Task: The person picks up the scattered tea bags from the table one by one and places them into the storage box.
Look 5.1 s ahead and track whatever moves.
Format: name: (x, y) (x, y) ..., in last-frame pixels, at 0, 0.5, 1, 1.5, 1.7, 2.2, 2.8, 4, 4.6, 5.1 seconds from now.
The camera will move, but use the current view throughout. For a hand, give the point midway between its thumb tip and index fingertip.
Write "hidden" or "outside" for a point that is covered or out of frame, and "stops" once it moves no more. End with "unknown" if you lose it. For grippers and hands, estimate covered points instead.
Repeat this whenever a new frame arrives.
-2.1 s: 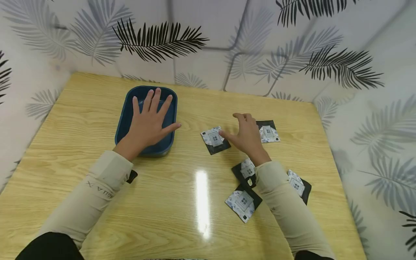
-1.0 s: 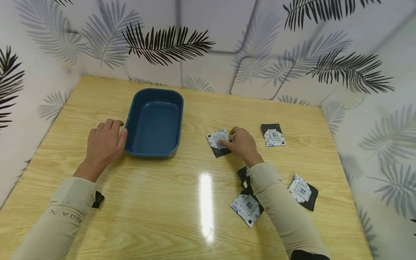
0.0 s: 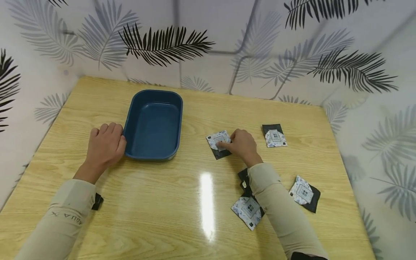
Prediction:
black and white tea bag packet: (220, 144) (219, 145) (219, 145) (217, 144) (215, 142) (203, 132) (183, 126) (162, 133) (159, 134) (156, 140)
right hand: (225, 144) (225, 145) (227, 141) (226, 140) (224, 138) (214, 129) (197, 124) (177, 128) (172, 128) (166, 131)

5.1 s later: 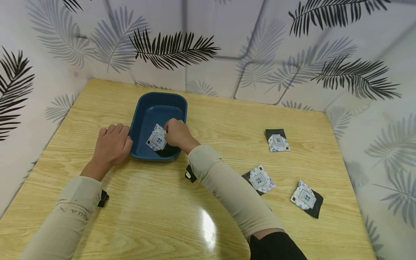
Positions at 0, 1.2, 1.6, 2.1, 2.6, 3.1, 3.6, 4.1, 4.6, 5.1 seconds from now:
right hand: (171, 133) (189, 120) (200, 122) (214, 124) (229, 128) (243, 131) (262, 132) (274, 133) (279, 135) (276, 137)

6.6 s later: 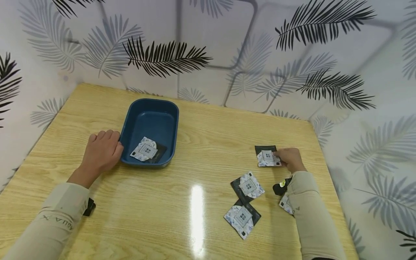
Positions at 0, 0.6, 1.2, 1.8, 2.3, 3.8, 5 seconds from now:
black and white tea bag packet: (268, 156) (268, 151) (260, 143) (254, 139) (250, 136) (231, 129) (217, 128)
right hand: (270, 152) (272, 149) (266, 142) (262, 136) (258, 134) (241, 128) (228, 126)

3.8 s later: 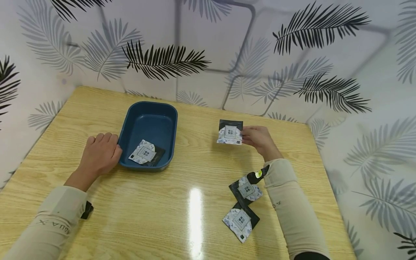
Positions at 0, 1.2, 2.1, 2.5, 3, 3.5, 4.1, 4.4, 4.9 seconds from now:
black and white tea bag packet: (230, 132) (215, 130) (201, 131) (193, 131) (182, 133) (173, 136) (161, 135) (156, 137) (151, 140)
right hand: (240, 130) (226, 128) (212, 129) (205, 128) (196, 130) (187, 131) (176, 129) (169, 129) (165, 131)

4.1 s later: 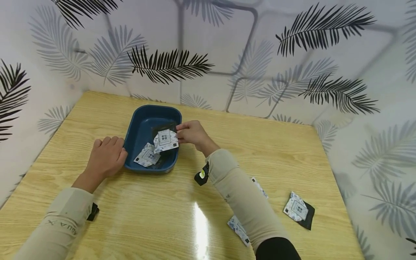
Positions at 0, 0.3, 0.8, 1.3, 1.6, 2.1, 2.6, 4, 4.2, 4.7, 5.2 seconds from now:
black and white tea bag packet: (165, 138) (160, 139) (156, 142) (156, 144) stops
right hand: (180, 132) (173, 132) (169, 134) (172, 137) (169, 138) (166, 133) (167, 127) (247, 141) (252, 152) (254, 166) (254, 174)

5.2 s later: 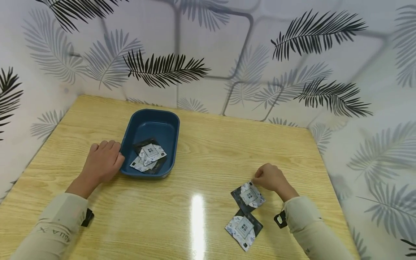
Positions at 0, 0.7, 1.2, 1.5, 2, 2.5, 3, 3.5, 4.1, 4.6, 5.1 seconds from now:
black and white tea bag packet: (248, 197) (248, 197) (249, 197) (250, 193) (249, 186) (245, 182) (246, 179) (245, 179) (245, 175) (244, 171) (241, 170)
right hand: (251, 177) (247, 184) (248, 186) (250, 182) (252, 174) (249, 169) (251, 167) (251, 167) (251, 164) (250, 159) (248, 160)

